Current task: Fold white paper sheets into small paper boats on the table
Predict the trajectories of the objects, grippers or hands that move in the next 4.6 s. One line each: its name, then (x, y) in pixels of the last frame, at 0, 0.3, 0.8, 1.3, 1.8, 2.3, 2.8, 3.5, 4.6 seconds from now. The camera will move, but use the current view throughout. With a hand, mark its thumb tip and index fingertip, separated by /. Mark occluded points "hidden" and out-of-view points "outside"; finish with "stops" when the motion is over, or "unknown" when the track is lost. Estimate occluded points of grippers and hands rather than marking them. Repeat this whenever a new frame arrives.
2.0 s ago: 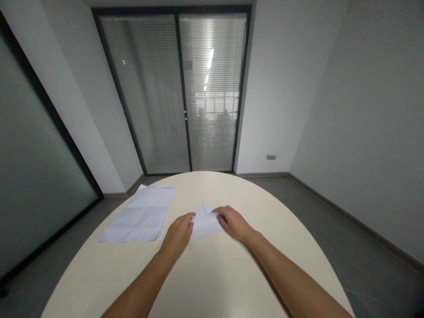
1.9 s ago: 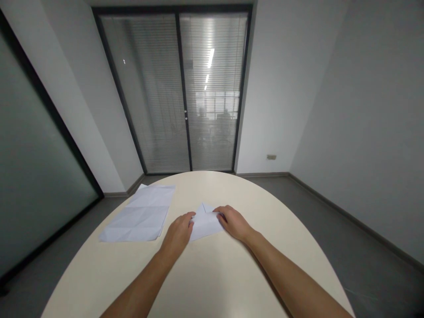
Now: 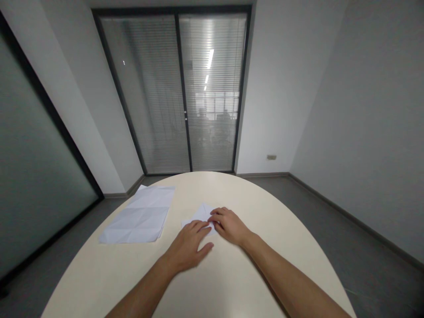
small folded white paper: (204, 221) (204, 221) (202, 220) (202, 218) (204, 218) (202, 221) (199, 221) (200, 230) (197, 221)
left hand: (210, 244)/(214, 230) (210, 245)/(214, 232) (209, 242)/(213, 231) (204, 231)/(206, 224) (195, 224)/(191, 219) (189, 225)/(184, 216) (201, 233)/(202, 222) (200, 232)/(200, 224) (202, 239)/(202, 226)
right hand: (215, 222)/(208, 222) (215, 222)/(208, 222) (213, 224)/(206, 218) (210, 229)/(209, 213) (211, 228)/(212, 211) (208, 236)/(205, 219) (206, 237)/(202, 223) (214, 224)/(207, 220) (211, 234)/(209, 233)

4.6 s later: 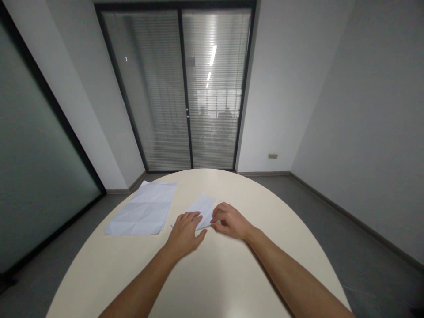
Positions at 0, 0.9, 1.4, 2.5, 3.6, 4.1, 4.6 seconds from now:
small folded white paper: (200, 214) (204, 213) (205, 212) (205, 208) (209, 218) stops
left hand: (204, 230)/(204, 219) (201, 224)/(205, 224) (198, 221)/(199, 223) (189, 210)/(188, 205) (200, 229)/(207, 219) (202, 227)/(207, 219) (204, 232)/(207, 219)
right hand: (214, 226)/(211, 224) (217, 220)/(210, 218) (215, 216)/(215, 219) (223, 203)/(223, 203) (226, 207)/(224, 201) (210, 224)/(207, 211) (213, 222)/(210, 208)

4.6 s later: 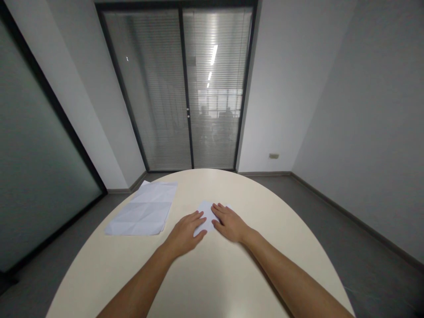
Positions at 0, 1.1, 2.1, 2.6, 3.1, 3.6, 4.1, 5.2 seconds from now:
left hand: (204, 231)/(208, 219) (195, 220)/(200, 214) (203, 233)/(210, 227) (203, 228)/(210, 226) (201, 225)/(206, 221) (195, 221)/(199, 218) (199, 223)/(202, 215) (195, 221)/(196, 215)
right hand: (214, 222)/(211, 208) (217, 219)/(215, 206) (210, 225)/(204, 213) (214, 217)/(210, 206) (215, 218)/(217, 204) (223, 210)/(221, 205) (225, 208)/(224, 204) (223, 210)/(220, 212)

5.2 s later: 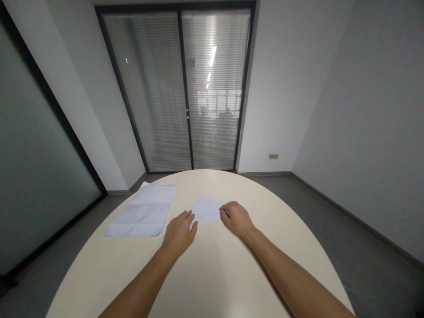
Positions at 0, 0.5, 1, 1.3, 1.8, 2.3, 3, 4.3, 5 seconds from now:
left hand: (195, 222)/(195, 216) (195, 221)/(196, 218) (193, 221)/(194, 219) (193, 220)/(194, 220) (192, 220)/(194, 220) (191, 221)/(194, 219) (189, 220)/(191, 216) (185, 217)/(184, 212) (184, 218)/(187, 214)
right hand: (223, 211)/(220, 212) (225, 210)/(225, 201) (224, 212)/(224, 199) (224, 213)/(224, 200) (225, 212)/(224, 204) (225, 212)/(223, 203) (225, 215)/(220, 207) stops

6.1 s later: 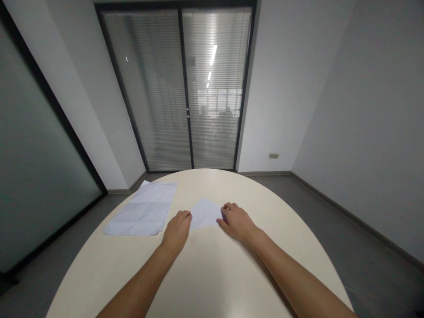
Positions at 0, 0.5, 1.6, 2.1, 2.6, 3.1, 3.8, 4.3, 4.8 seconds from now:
left hand: (184, 223)/(194, 221) (201, 229)/(199, 218) (198, 223)/(199, 218) (199, 225)/(198, 220) (195, 222)/(197, 219) (191, 222)/(195, 217) (190, 217)/(192, 212) (188, 218)/(192, 211) (186, 219)/(193, 211)
right hand: (219, 219)/(222, 217) (212, 226)/(214, 209) (213, 224)/(208, 216) (215, 221)/(212, 214) (217, 221)/(216, 203) (220, 218)/(217, 208) (223, 210)/(220, 204) (224, 210)/(223, 201) (224, 210)/(224, 199)

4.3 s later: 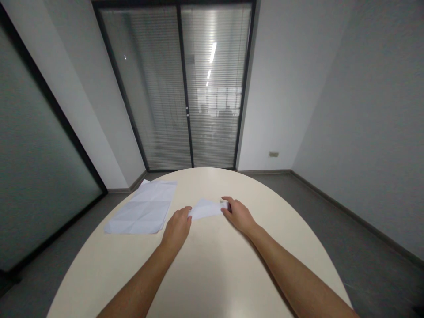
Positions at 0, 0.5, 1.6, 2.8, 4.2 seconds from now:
small folded white paper: (206, 208) (206, 208) (206, 208) (202, 222) (201, 214)
left hand: (188, 216)/(192, 210) (187, 217)/(193, 210) (193, 221)/(200, 220) (201, 226)/(202, 214) (201, 227)/(201, 226)
right hand: (224, 208)/(223, 199) (225, 208)/(224, 197) (208, 225)/(210, 207) unknown

